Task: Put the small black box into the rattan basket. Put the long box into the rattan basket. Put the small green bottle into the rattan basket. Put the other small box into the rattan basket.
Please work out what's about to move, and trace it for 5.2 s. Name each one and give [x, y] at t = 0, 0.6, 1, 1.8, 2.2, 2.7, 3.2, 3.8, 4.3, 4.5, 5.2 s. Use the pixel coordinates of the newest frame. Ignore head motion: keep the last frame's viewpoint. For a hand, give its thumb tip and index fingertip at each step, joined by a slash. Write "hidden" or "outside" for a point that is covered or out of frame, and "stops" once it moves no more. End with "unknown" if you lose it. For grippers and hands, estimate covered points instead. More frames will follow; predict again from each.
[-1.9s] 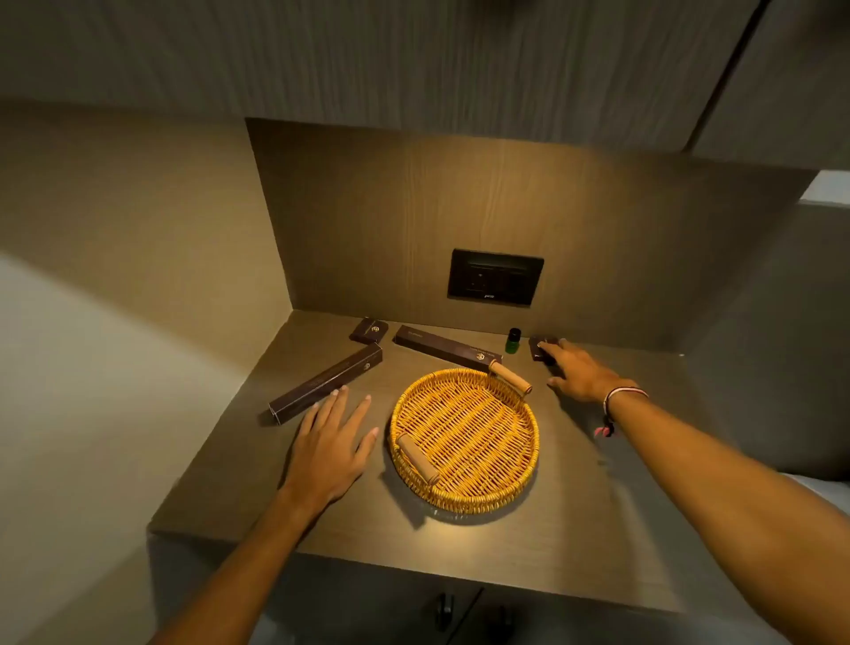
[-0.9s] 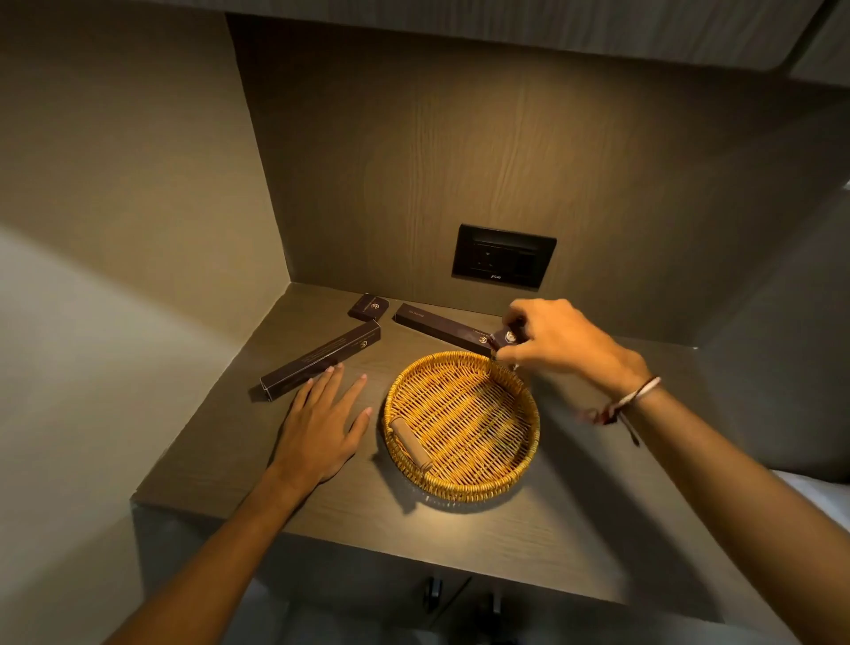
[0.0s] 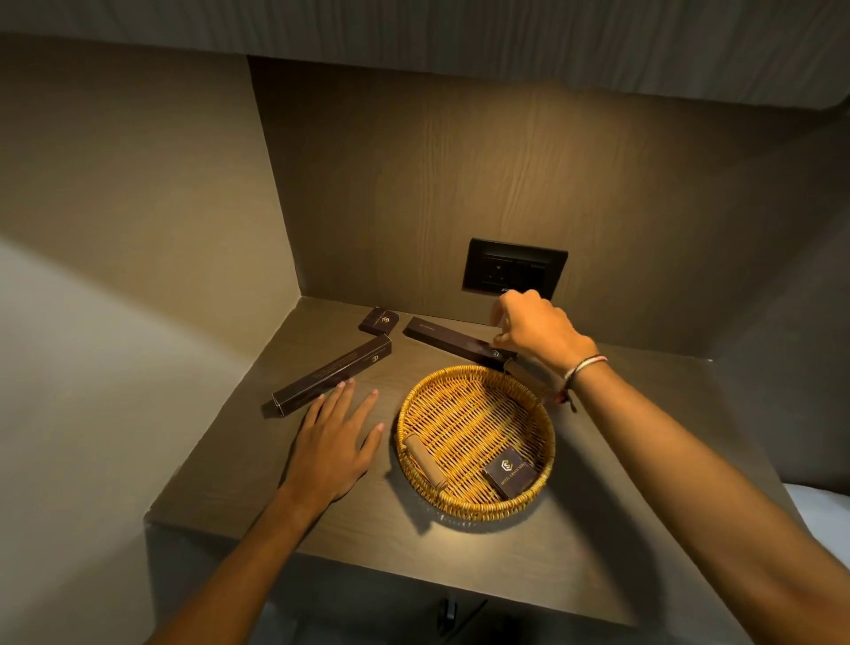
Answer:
long dark brown box: [454, 342] [455, 315] [508, 387] [513, 415] stops
small green bottle: hidden hidden hidden [527, 339] [520, 333] [436, 388] stops
small dark square box: [379, 321] [379, 321] [379, 321] [379, 321] [379, 321] [379, 321] [379, 321] [379, 317] [392, 328] [407, 333] [475, 429]
right hand: [488, 346]/[496, 323] [469, 332]/[477, 305] [515, 407]/[510, 369] [528, 328]/[535, 309] [520, 328]/[523, 309] [440, 389]/[430, 379] [433, 390]/[419, 371] [406, 318]/[382, 302] [411, 339]/[387, 320] [425, 348]/[407, 324] [455, 439]/[467, 399]

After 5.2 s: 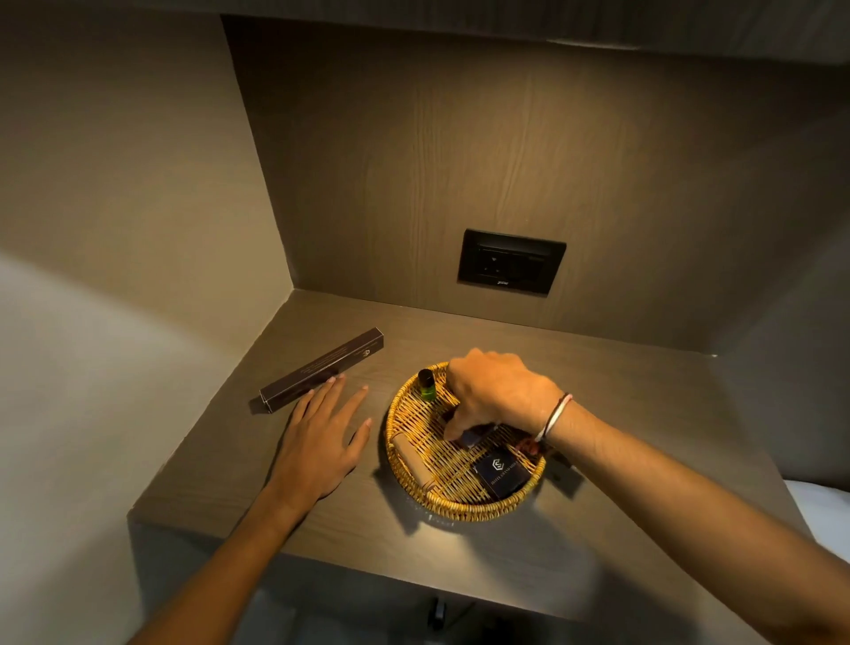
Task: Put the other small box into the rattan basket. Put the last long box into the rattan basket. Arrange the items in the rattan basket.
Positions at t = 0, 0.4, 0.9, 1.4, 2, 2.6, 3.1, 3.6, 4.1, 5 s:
long dark brown box: [512, 413] [512, 413] [512, 413] [512, 413] [512, 413] [512, 413] [512, 413] [512, 413] [512, 413] [516, 429]
small dark square box: [467, 431] [478, 449] [502, 447] stops
long dark brown box: [323, 368] [323, 368] [323, 368] [334, 364] [515, 445] [501, 495] [521, 513] [521, 513] [521, 513] [497, 473]
round rattan basket: [465, 442] [465, 442] [465, 442] [465, 442] [465, 442] [465, 442] [465, 442] [469, 437] [478, 423] [480, 422]
left hand: [364, 421]/[361, 386] [367, 421]/[362, 386] [363, 425]/[360, 393] [331, 371]/[327, 360] [477, 430]/[507, 419] [462, 477]/[489, 464] [423, 428]/[396, 423] [414, 429]/[397, 418] [421, 377]/[415, 371] [472, 407]/[457, 389]
right hand: [449, 440]/[462, 398] [447, 434]/[459, 392] [587, 369]/[580, 355] [586, 394]/[587, 371] [585, 393]/[589, 372] [586, 393]/[589, 370] [544, 339]/[537, 340] [524, 362]/[520, 364] [554, 381]/[555, 380] [507, 388]/[524, 381]

